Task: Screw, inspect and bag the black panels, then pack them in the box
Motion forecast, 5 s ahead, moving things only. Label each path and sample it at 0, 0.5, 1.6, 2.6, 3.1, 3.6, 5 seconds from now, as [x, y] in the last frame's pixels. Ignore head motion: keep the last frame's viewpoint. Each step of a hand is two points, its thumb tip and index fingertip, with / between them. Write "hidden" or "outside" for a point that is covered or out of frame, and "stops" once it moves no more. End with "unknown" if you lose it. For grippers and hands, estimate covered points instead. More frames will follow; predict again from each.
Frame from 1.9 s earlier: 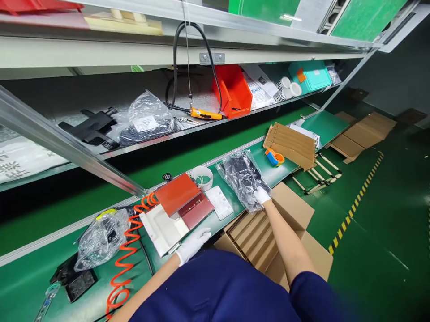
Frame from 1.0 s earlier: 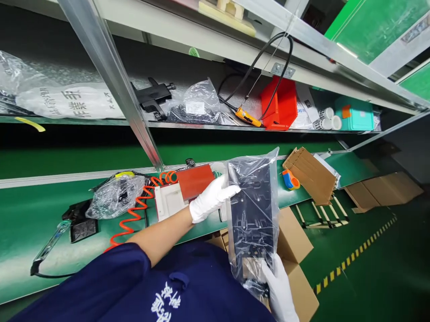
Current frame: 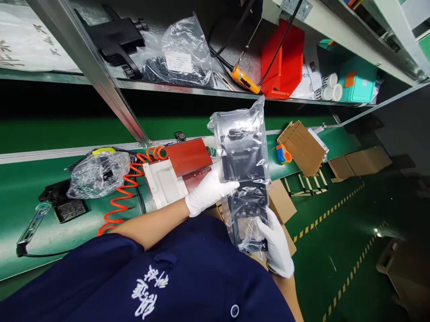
black panel in clear bag: [245, 179] [253, 169] [256, 194] [256, 194] [250, 194] [239, 199] [231, 182]
left hand: [245, 182]/[240, 156] [251, 203]/[246, 175] [254, 177]/[253, 138] [261, 188]/[255, 142] [252, 186]/[249, 147] [235, 198]/[235, 178] [236, 186]/[236, 170]
right hand: [257, 217]/[256, 203] [263, 210]/[263, 193] [267, 234]/[257, 215] [264, 237]/[260, 220] [263, 238]/[253, 217] [253, 229]/[244, 216] [260, 230]/[248, 213]

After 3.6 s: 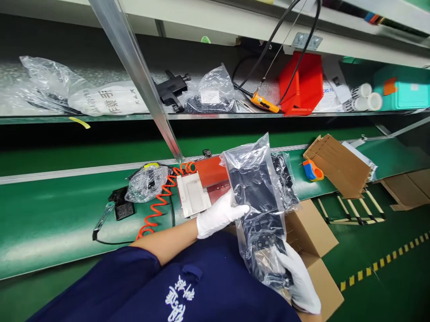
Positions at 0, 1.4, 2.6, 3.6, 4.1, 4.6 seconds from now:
black panel in clear bag: [259, 215] [247, 195] [249, 180] [291, 269] [278, 259] [278, 257]
left hand: [253, 209]/[254, 190] [255, 197]/[255, 183] unknown
right hand: [275, 249]/[266, 234] [282, 249]/[269, 230] [289, 259]/[296, 239] [300, 288]/[298, 291] [282, 263]/[281, 268] [290, 236]/[290, 239]

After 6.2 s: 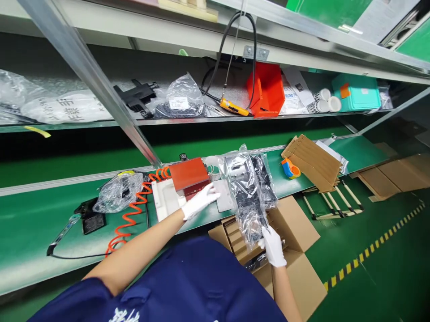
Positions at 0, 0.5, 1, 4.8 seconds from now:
black panel in clear bag: [246, 197] [236, 200] [232, 195] [261, 245]
left hand: [222, 195]/[218, 185] [224, 179]/[224, 172] [229, 195]/[228, 181] unknown
right hand: [260, 223]/[258, 225] [252, 236]/[252, 234] [251, 235]/[251, 232] [269, 189]/[272, 191]

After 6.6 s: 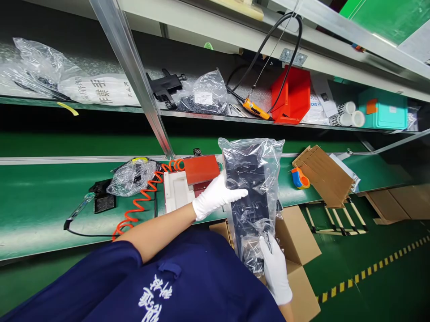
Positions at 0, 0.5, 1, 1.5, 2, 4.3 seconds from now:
black panel in clear bag: [250, 204] [248, 198] [244, 192] [247, 183] [257, 190] [277, 241]
left hand: [250, 191]/[245, 170] [249, 201]/[246, 181] [246, 199]/[242, 181] [247, 220]/[245, 211] [254, 233]/[252, 222] [234, 224]/[224, 221]

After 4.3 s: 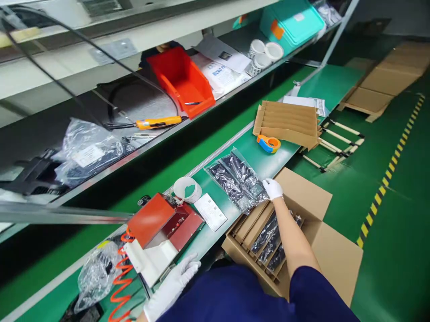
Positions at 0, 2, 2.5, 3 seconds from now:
black panel in clear bag: [247, 177] [209, 218] [209, 213] [209, 217]
left hand: [198, 263]/[201, 256] [107, 258]/[133, 228] [151, 273]/[162, 240] [95, 271]/[115, 223]
right hand: [265, 177]/[266, 181] [218, 266]/[230, 246] [215, 267]/[230, 243] [220, 272]/[235, 247]

